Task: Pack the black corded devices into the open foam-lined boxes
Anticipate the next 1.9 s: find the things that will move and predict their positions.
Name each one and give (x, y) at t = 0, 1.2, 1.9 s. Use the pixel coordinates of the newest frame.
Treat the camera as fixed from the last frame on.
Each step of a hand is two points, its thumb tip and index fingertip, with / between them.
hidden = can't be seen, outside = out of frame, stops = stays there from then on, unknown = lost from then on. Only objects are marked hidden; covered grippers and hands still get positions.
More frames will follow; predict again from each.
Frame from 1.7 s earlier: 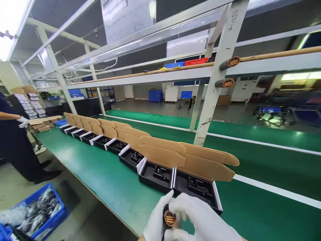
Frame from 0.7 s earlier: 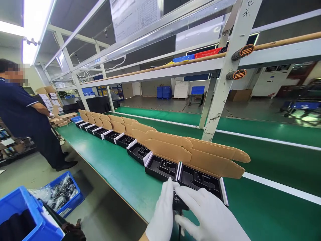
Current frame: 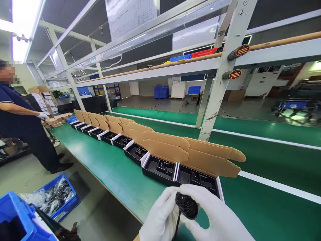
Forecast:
black corded device with orange end: (186, 205) (202, 181) (205, 182)
left hand: (175, 192)/(183, 193) (168, 213)/(169, 221) (206, 175)/(212, 189)
right hand: (188, 208)/(176, 189) (202, 178)/(203, 179) (210, 178)/(200, 169)

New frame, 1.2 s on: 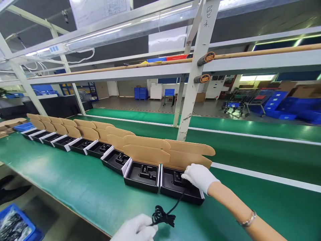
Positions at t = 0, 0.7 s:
left hand: (155, 224)/(156, 233) (187, 174)/(193, 186)
right hand: (183, 175)/(184, 177) (191, 176)/(181, 168)

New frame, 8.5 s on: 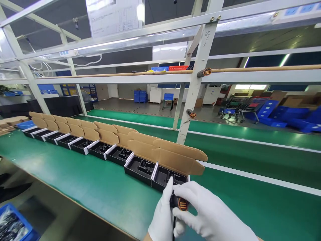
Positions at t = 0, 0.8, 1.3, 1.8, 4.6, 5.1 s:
black corded device with orange end: (179, 202) (187, 206) (184, 172) (180, 177) hidden hidden
open foam-lined cardboard box: (142, 162) (142, 162) (142, 162) (142, 162) hidden (177, 181)
left hand: (171, 179)/(188, 190) (177, 193)/(174, 191) unknown
right hand: (177, 206)/(172, 200) (186, 208)/(181, 193) (186, 175)/(184, 168) (177, 182)/(175, 179) unknown

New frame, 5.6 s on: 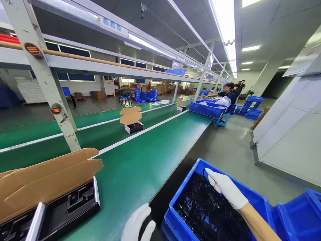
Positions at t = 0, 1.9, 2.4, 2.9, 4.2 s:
black corded device with orange end: hidden hidden (103, 208) outside outside
right hand: (205, 165)/(214, 182) (221, 176)/(228, 199) unknown

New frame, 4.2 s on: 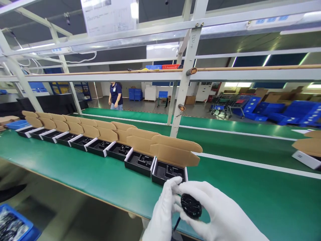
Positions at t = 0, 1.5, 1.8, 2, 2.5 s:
black corded device with orange end: (191, 206) (180, 169) (180, 167) (180, 167) (188, 170)
right hand: (185, 207)/(174, 193) (184, 171)/(183, 171) (172, 197)/(167, 190) (179, 181)/(172, 175) (192, 170)/(190, 175)

